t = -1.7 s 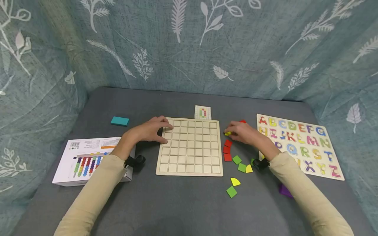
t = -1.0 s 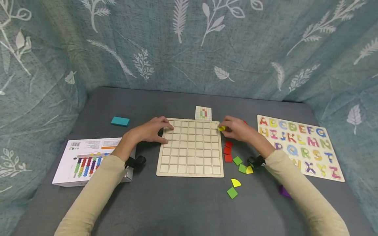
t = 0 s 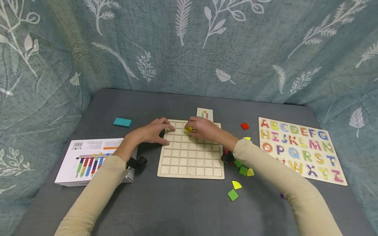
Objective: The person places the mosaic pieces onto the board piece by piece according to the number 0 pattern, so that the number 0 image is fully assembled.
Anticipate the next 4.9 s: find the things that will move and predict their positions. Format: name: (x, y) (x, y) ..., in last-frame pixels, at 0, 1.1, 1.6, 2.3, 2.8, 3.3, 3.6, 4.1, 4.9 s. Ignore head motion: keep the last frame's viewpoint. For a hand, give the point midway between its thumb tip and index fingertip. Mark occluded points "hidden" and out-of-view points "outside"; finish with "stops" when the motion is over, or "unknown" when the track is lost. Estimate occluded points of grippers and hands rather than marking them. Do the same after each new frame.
right hand: (180, 131) (179, 135) (196, 140) (231, 138) (233, 138) (234, 138) (234, 140) (234, 139) (235, 142)

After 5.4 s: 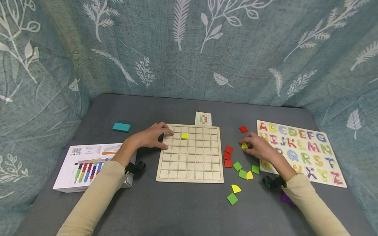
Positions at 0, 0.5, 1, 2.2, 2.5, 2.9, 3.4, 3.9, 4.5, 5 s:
yellow quarter-circle mosaic piece: (244, 146) (244, 146) (243, 146) (242, 145) (242, 145) (242, 144) (211, 137) (200, 135) stops
right hand: (233, 146) (232, 146) (230, 146) (230, 146) (230, 147) (231, 146) (202, 140) (190, 139) (190, 141) (200, 135)

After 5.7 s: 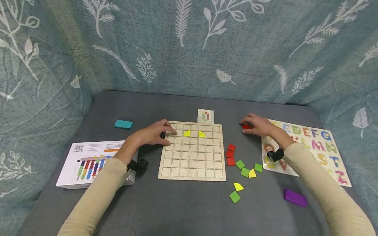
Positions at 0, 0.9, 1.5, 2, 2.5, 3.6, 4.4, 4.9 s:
red square mosaic piece: (246, 127) (246, 127) (245, 128) (244, 127) (243, 128) (241, 126) (208, 132) (199, 134)
right hand: (232, 128) (233, 129) (232, 129) (232, 129) (232, 129) (230, 128) (197, 135) (190, 136)

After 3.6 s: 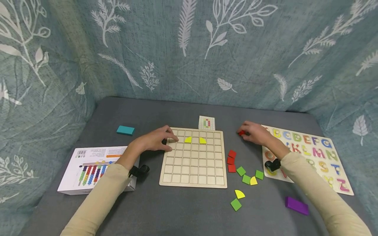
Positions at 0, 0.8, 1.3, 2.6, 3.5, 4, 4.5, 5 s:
red square mosaic piece: (242, 132) (209, 138) (201, 140) (196, 138) stops
right hand: (230, 134) (199, 141) (191, 142) (185, 141) (189, 144) (220, 156) stops

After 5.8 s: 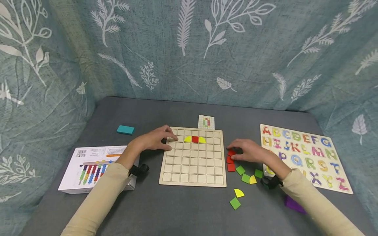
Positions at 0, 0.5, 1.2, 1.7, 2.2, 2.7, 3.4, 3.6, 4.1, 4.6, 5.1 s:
red square mosaic piece: (232, 153) (231, 154) (231, 154) (231, 154) (232, 153) (233, 152) (234, 148) (235, 147) (235, 145) (235, 146) (233, 143)
right hand: (221, 153) (219, 155) (222, 154) (223, 155) (223, 155) (222, 153) (223, 148) (223, 148) (223, 146) (223, 147) (220, 145)

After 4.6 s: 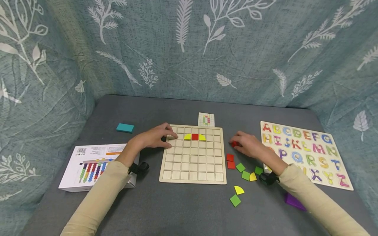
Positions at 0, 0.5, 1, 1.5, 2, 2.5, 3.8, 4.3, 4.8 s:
red square mosaic piece: (234, 144) (232, 141) (207, 143) (202, 143) stops
right hand: (223, 145) (220, 142) (196, 145) (193, 144) (193, 146) (192, 146) (221, 158) stops

